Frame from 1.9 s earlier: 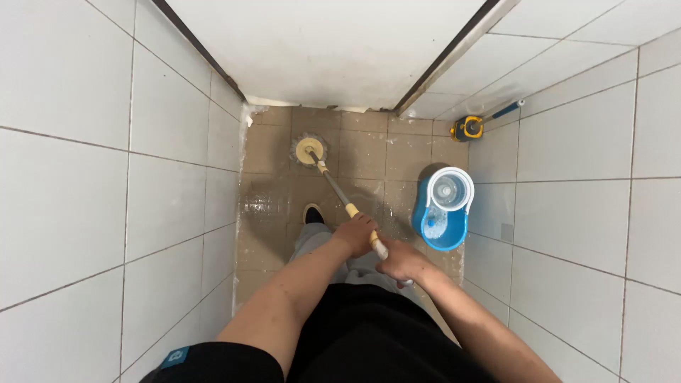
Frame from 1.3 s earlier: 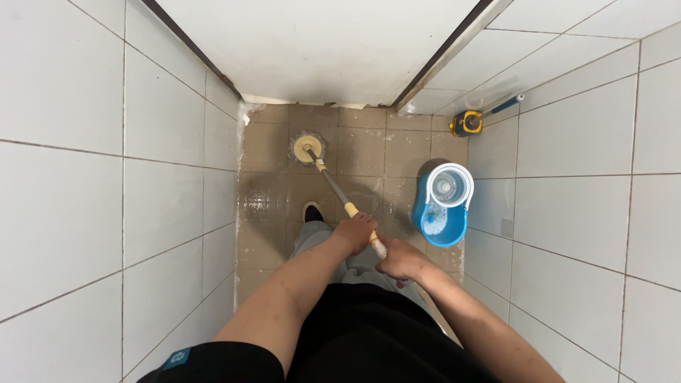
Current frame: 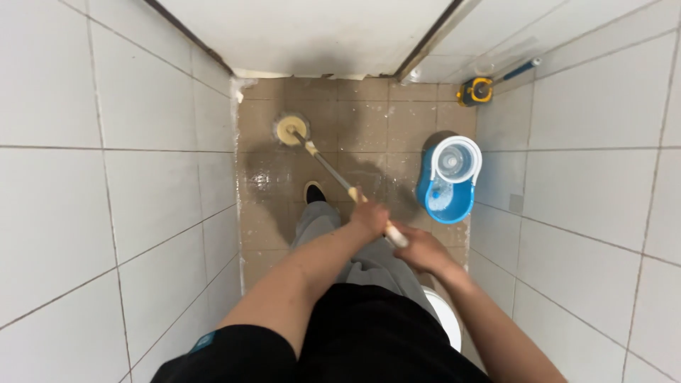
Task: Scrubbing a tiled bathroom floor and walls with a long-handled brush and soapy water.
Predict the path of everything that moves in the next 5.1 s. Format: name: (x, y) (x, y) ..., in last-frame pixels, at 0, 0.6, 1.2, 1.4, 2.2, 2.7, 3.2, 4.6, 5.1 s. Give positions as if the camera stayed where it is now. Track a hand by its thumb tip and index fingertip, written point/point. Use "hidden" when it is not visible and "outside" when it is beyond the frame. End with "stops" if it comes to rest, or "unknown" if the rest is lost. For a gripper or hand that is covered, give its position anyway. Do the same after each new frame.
long-handled spin mop with yellow grip and round head: (338, 179) (385, 169) (313, 192) (340, 206) (296, 164) (400, 197) (467, 155) (447, 326) (364, 354)
left hand: (382, 221)/(380, 218) (394, 229)/(398, 226) (351, 234)/(352, 229) (384, 248)/(385, 244) (333, 204)/(338, 199) (423, 248)/(426, 246) (448, 212)/(452, 214) (386, 315)/(384, 318) (305, 323)/(303, 327)
right hand: (396, 254)/(391, 220) (396, 259)/(409, 226) (368, 253)/(361, 225) (404, 269)/(398, 244) (348, 225)/(340, 197) (441, 277)/(446, 253) (460, 233)/(456, 234) (414, 362)/(411, 354) outside/(324, 382)

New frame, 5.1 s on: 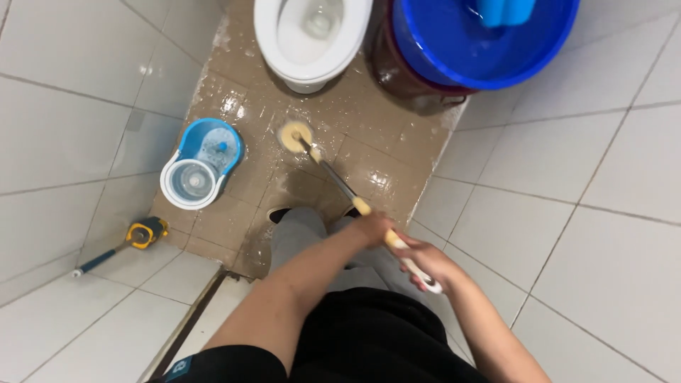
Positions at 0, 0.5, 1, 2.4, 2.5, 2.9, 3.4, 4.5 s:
long-handled spin mop with yellow grip and round head: (345, 188) (431, 202) (449, 193) (406, 216) (397, 208) (381, 183) (356, 202) (390, 140)
left hand: (386, 240)/(390, 231) (416, 254)/(439, 238) (358, 250)/(376, 225) (344, 237)/(345, 207) (344, 236)/(347, 206) (341, 237)/(344, 207) (340, 236)/(343, 208) (318, 210)/(318, 185)
right hand: (396, 251)/(394, 230) (452, 275)/(453, 262) (438, 259)/(442, 249) (420, 291)/(432, 265) (415, 284)/(426, 259) (396, 249)/(402, 221) (390, 262)/(390, 236) (410, 205)/(417, 185)

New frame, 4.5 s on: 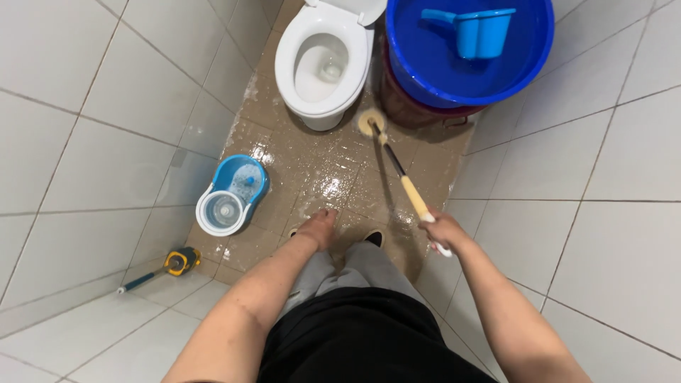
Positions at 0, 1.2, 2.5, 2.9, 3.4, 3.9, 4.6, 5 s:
long-handled spin mop with yellow grip and round head: (398, 166) (260, 170) (225, 147) (225, 156) (243, 179) (309, 215) (469, 206) (494, 161)
left hand: (335, 235)/(333, 212) (324, 190)/(319, 171) (265, 170)/(262, 158) (268, 178)/(267, 164) (249, 183)/(255, 182) (340, 256)/(317, 249) (458, 228)/(452, 221) (480, 180)/(470, 175)
right hand: (421, 226)/(426, 206) (357, 208)/(345, 172) (272, 170)/(279, 169) (275, 176)/(281, 170) (263, 210)/(275, 214) (357, 342)/(363, 333) (444, 289)/(431, 284) (478, 228)/(478, 217)

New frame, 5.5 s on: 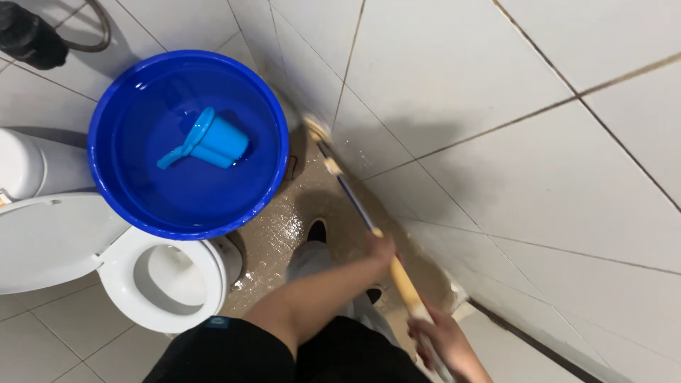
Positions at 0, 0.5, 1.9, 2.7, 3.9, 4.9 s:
long-handled spin mop with yellow grip and round head: (366, 217) (360, 197) (347, 161) (384, 212) (360, 205) (353, 224)
left hand: (388, 233)/(376, 230) (379, 214)/(376, 213) (370, 174)/(358, 170) (418, 230)/(384, 223) (387, 222)/(360, 213) (332, 161)/(316, 156)
right hand: (410, 319)/(412, 290) (387, 282)/(386, 254) (398, 255)/(396, 223) (470, 350)/(463, 303) (403, 297)/(404, 288) (395, 354)/(398, 324)

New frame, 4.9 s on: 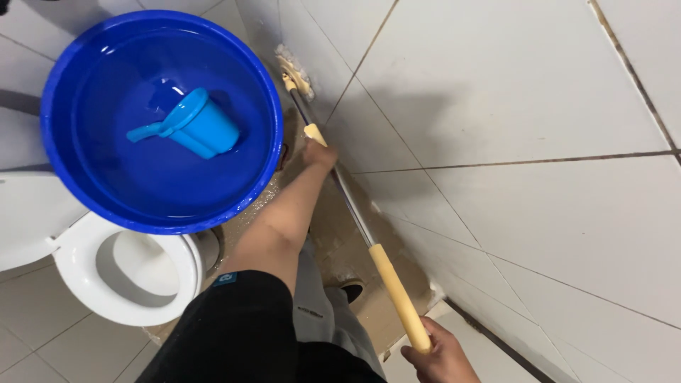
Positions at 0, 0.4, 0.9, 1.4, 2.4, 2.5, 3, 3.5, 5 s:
long-handled spin mop with yellow grip and round head: (355, 215) (357, 215) (344, 160) (317, 114) (330, 130) (332, 132) (392, 220) (327, 157) (420, 280)
left hand: (332, 146)/(315, 140) (377, 220)/(375, 228) (362, 160)/(360, 171) (330, 109)/(337, 121) (340, 125)/(349, 134) (342, 129)/(350, 136) (406, 222)/(411, 230) (346, 156)/(350, 168) (437, 288)/(438, 296)
right hand: (401, 352)/(404, 320) (399, 356)/(409, 324) (408, 315)/(397, 278) (390, 241)/(383, 206) (420, 263)/(410, 221) (424, 271)/(413, 230) (479, 377)/(476, 332) (423, 287)/(411, 245) outside

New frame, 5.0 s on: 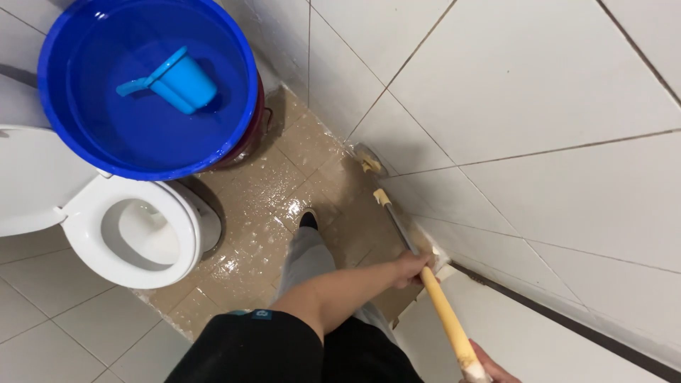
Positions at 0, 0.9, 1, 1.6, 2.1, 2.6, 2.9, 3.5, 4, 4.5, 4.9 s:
long-handled spin mop with yellow grip and round head: (411, 245) (388, 223) (388, 224) (283, 92) (297, 120) (305, 124) (272, 67) (334, 154) (355, 192) (324, 173) (356, 228)
left hand: (429, 252)/(430, 261) (405, 231)/(407, 239) (408, 237)/(409, 239) (310, 102)/(315, 107) (313, 130)/(321, 142) (328, 133)/(339, 140) (291, 74)/(303, 85) (354, 164)/(360, 171) (371, 195)/(384, 215) (347, 192)/(341, 194) (386, 246)/(358, 230)
right hand: (472, 370)/(469, 339) (427, 332)/(430, 299) (425, 325)/(431, 296) (298, 128)/(310, 120) (315, 182)/(325, 171) (324, 161)/(333, 154) (284, 100)/(292, 94) (356, 206)/(364, 197) (377, 260)/(381, 240) (340, 238)/(346, 222) (367, 313)/(377, 289)

